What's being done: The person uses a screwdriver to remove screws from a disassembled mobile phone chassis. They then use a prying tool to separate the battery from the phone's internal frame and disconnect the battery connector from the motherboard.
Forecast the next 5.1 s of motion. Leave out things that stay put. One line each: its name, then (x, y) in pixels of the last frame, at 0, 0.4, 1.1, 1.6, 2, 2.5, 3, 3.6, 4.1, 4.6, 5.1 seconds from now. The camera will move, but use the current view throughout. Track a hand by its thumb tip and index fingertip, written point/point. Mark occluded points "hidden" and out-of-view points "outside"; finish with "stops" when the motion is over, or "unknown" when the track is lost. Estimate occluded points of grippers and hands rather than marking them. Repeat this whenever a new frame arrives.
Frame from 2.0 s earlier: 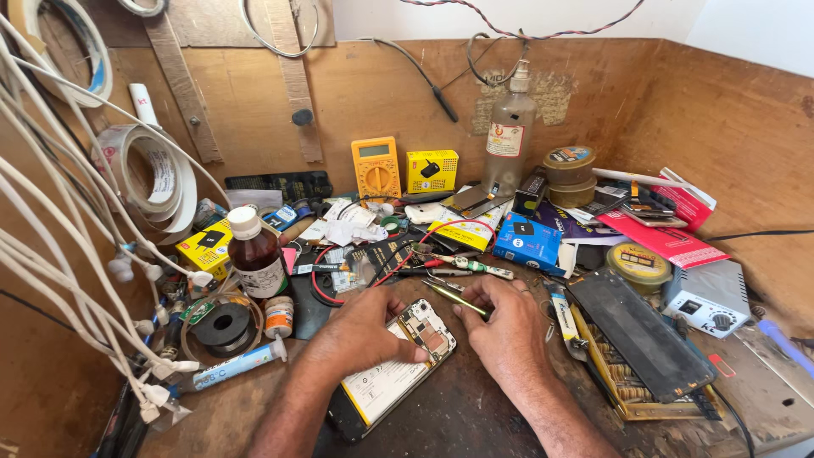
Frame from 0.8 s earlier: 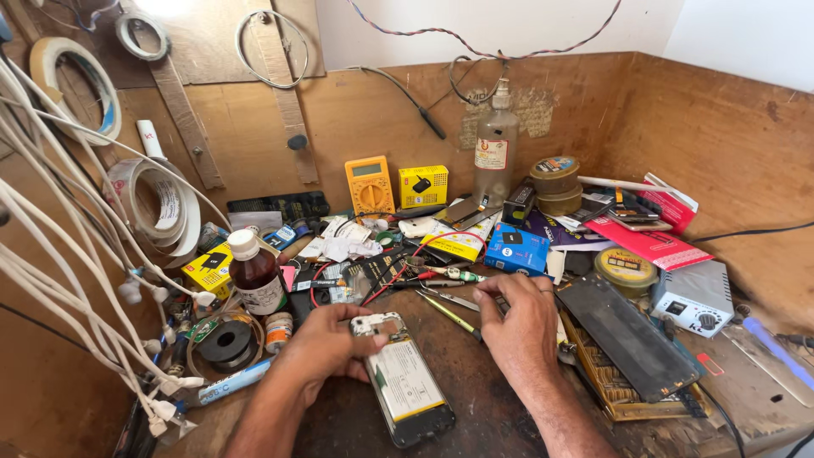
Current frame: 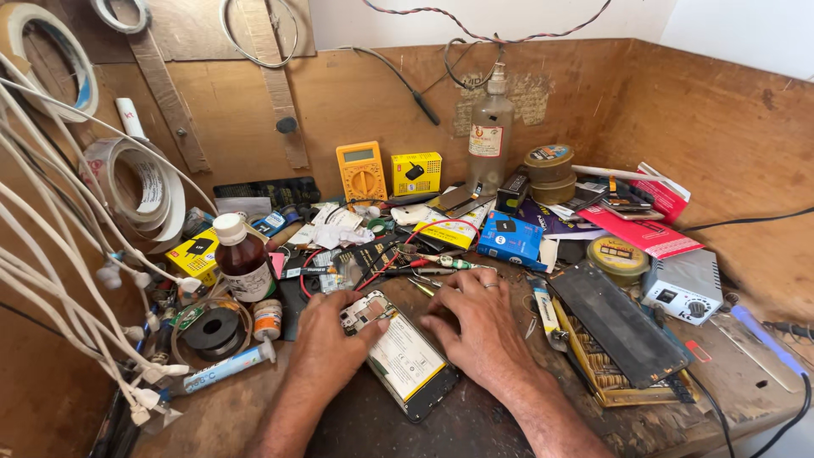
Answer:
opened mobile phone with exposed battery: (399, 355) (407, 362) (405, 353) (405, 353) (405, 353) (405, 353) (405, 353) (405, 343) (413, 346) (421, 346) (421, 346)
black tweezers-style prying tool: hidden hidden hidden (558, 272) (502, 248) (491, 242) (472, 269) (466, 274) (452, 282) stops
left hand: (383, 328)/(352, 297) (392, 312)/(376, 298) (568, 385)/(565, 377) (553, 323)/(548, 309) (477, 243)/(465, 228) (445, 253)/(446, 248) (386, 371)/(385, 282) (398, 368)/(366, 272) (364, 313)/(368, 293) stops
right hand: (426, 327)/(434, 308) (493, 272)/(502, 271) (544, 281)/(551, 273) (537, 276)/(543, 267) (541, 247)/(540, 247) (482, 250)/(474, 238) (467, 260)/(466, 264) (439, 281)/(439, 277) (427, 291)/(425, 287) (424, 293)/(421, 292) (423, 292)/(420, 291)

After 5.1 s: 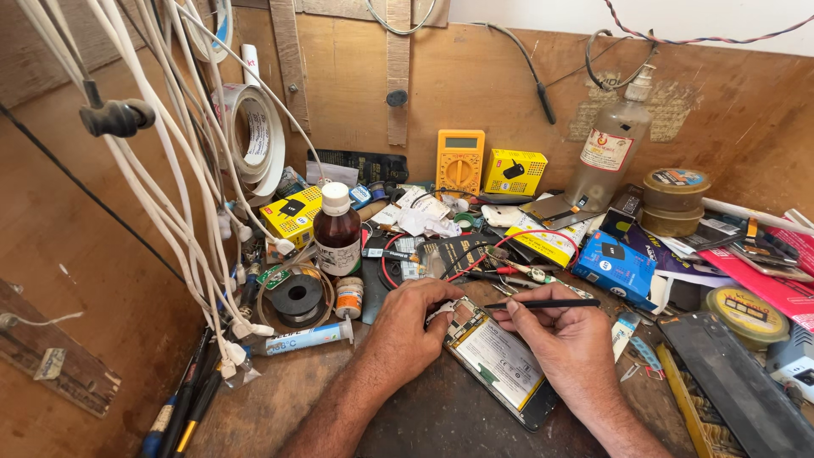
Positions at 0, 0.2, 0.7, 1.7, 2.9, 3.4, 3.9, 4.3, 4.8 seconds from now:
black tweezers-style prying tool: (544, 304) (544, 305) (542, 306) (540, 307) (539, 307) (562, 301) (562, 301) (570, 296) (503, 298)
right hand: (516, 305)/(510, 303) (515, 307)/(510, 306) (513, 307)/(509, 307) (512, 309)/(507, 307) (512, 309)/(509, 309) (531, 300)/(531, 298) (532, 299)/(532, 295) (547, 292)/(547, 286) (510, 320)/(520, 308)

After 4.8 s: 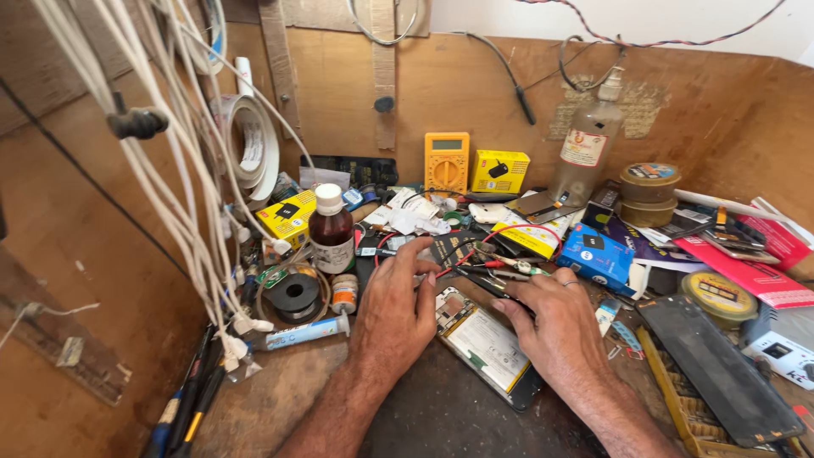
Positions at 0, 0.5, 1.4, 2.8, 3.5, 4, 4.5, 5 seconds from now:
black tweezers-style prying tool: (493, 289) (504, 301) stops
left hand: (427, 281)/(426, 242) (418, 274)/(420, 241) (519, 366)/(437, 283) (487, 394)/(445, 295) (502, 365)/(464, 286) (492, 369)/(462, 290) (452, 319)/(437, 284) (456, 327)/(424, 314)
right hand: (499, 308)/(509, 297) (472, 380)/(499, 321) (537, 333)/(544, 326) (528, 345)/(537, 348) (557, 297)/(565, 291) (535, 310)/(545, 304) (601, 306)/(570, 306) (591, 300)/(570, 306)

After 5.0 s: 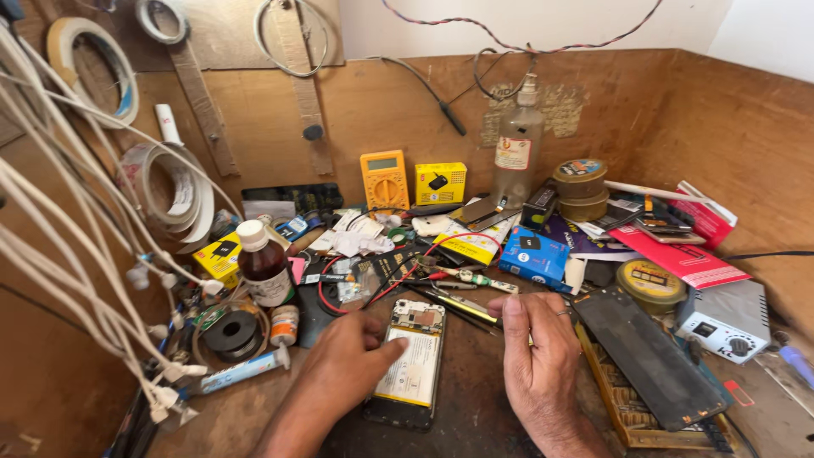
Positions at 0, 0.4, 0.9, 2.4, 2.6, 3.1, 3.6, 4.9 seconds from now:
opened mobile phone with exposed battery: (410, 364) (416, 364) (418, 372) (411, 362) (396, 364) (372, 350) (367, 343) (366, 357)
yellow-green precision screwdriver: (467, 305) (467, 305) (467, 305) (512, 289) (515, 284) (473, 269) (467, 289) (440, 303)
left hand: (401, 342)/(372, 333) (446, 377)/(377, 325) (420, 359)/(397, 357) (427, 403)/(442, 326) (435, 395)/(411, 324) (418, 359)/(385, 312) (414, 359)/(401, 320) (415, 362)/(401, 323)
right hand: (513, 300)/(500, 307) (500, 301)/(493, 311) (509, 295)/(499, 305) (516, 291)/(520, 275) (524, 278)/(526, 270) (510, 256)/(505, 247) (468, 288)/(487, 252) (440, 320)/(441, 262)

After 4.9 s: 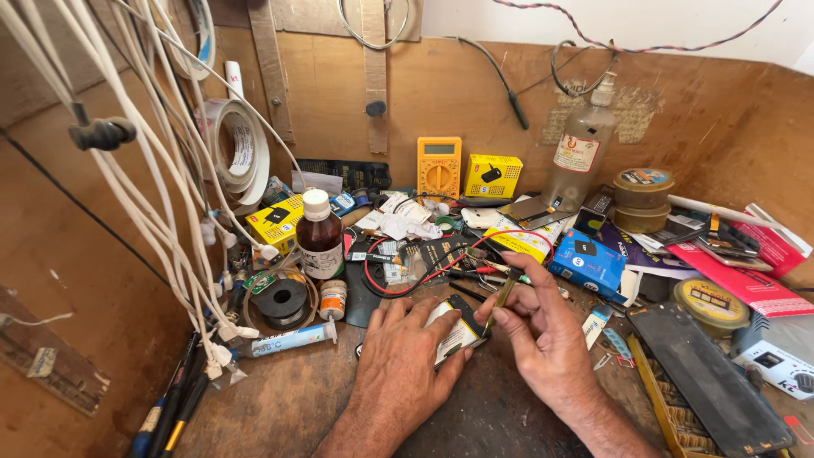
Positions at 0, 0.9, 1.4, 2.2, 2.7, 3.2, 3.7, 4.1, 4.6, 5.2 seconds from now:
yellow-green precision screwdriver: (501, 299) (505, 286) (508, 298) (505, 292) (505, 296) (512, 296) (527, 297) (529, 297) (536, 297) (548, 288)
left hand: (467, 355)/(454, 314) (462, 361)/(452, 316) (464, 355)/(451, 310) (461, 357)/(443, 287) (461, 357)/(443, 289) (460, 358)/(445, 294) (471, 340)/(488, 298) (485, 336)/(491, 289) (476, 334)/(489, 309) (482, 326)/(493, 290)
right hand: (495, 316)/(505, 258) (486, 302)/(507, 252) (497, 290)/(511, 248) (511, 287)/(516, 245) (501, 282)/(512, 245) (521, 288)/(527, 244) (531, 288)/(543, 248) (535, 288)/(547, 246) (538, 286)/(554, 246) (546, 281)/(570, 242)

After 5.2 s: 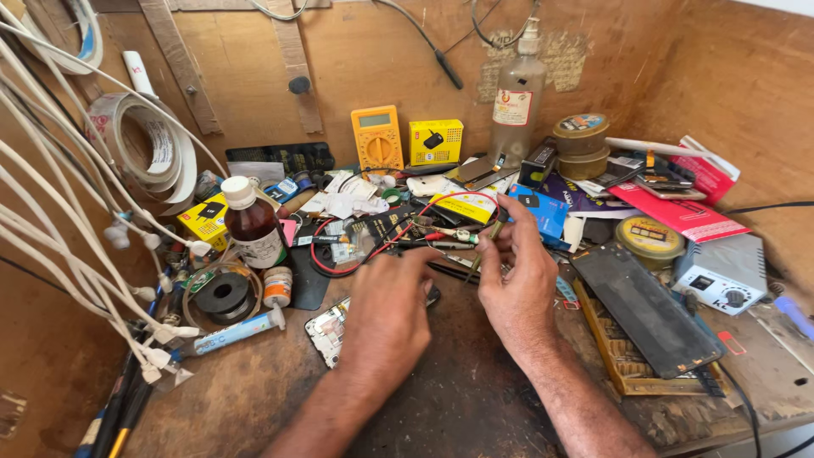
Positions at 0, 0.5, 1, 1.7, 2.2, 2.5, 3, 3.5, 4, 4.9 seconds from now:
opened mobile phone with exposed battery: (369, 322) (369, 322) (362, 304) (370, 305) stops
yellow-green precision screwdriver: (486, 246) (461, 234) (431, 228) (420, 230) (423, 231) (422, 231) (421, 232) (416, 229) (422, 229) (414, 233)
left hand: (426, 292)/(431, 256) (414, 316)/(380, 254) (412, 320)/(378, 260) stops
right hand: (485, 239)/(501, 197) (449, 248)/(472, 192) (423, 237)/(441, 183) (407, 240)/(424, 186) (415, 239)/(428, 186) (414, 239)/(426, 185) (413, 239)/(426, 187) (403, 243)/(413, 185) (415, 228)/(418, 189) (404, 234)/(414, 190)

